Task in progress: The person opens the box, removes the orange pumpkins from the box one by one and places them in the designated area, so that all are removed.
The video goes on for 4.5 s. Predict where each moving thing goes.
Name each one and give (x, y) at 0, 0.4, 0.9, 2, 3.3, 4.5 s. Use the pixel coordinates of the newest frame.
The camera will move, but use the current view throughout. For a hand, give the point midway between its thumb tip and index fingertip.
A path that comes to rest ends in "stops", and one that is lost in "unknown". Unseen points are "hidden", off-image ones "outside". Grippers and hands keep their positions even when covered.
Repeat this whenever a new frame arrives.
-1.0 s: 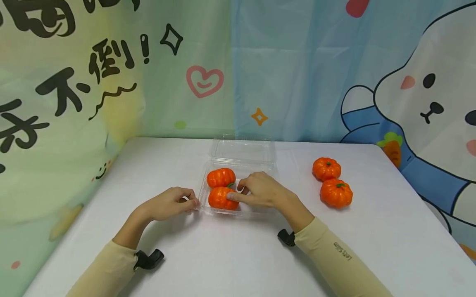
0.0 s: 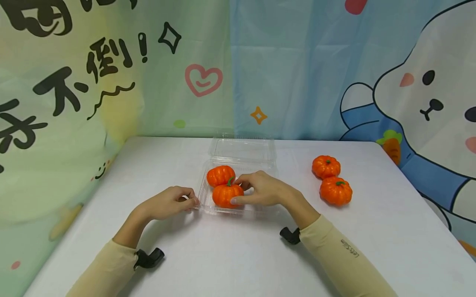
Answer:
orange toy pumpkin: (228, 196) (233, 194) (243, 191) (266, 183) (310, 192) (345, 217)
right hand: (239, 193) (244, 191) (254, 189) (277, 182) (318, 192) (349, 216)

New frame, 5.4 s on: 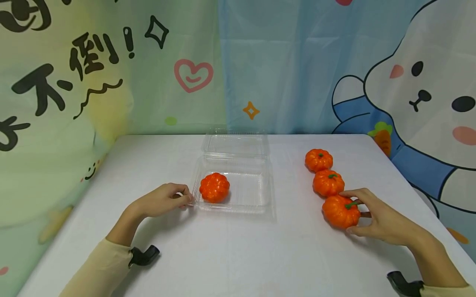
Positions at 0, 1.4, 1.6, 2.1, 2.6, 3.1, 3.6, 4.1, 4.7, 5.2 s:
right hand: (345, 209) (300, 182) (288, 178) (270, 176) (256, 174) (242, 179) (232, 186) (225, 185) (221, 190) (220, 189)

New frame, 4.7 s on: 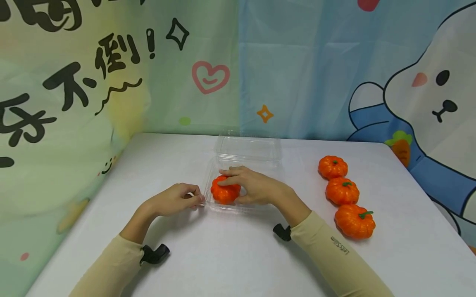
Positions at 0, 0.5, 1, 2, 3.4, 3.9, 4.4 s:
orange toy pumpkin: (225, 190) (228, 190) (235, 182) (250, 179) (315, 181) (320, 192) (318, 204)
right hand: (233, 191) (232, 190) (235, 180) (256, 179) (319, 182) (326, 193) (323, 204)

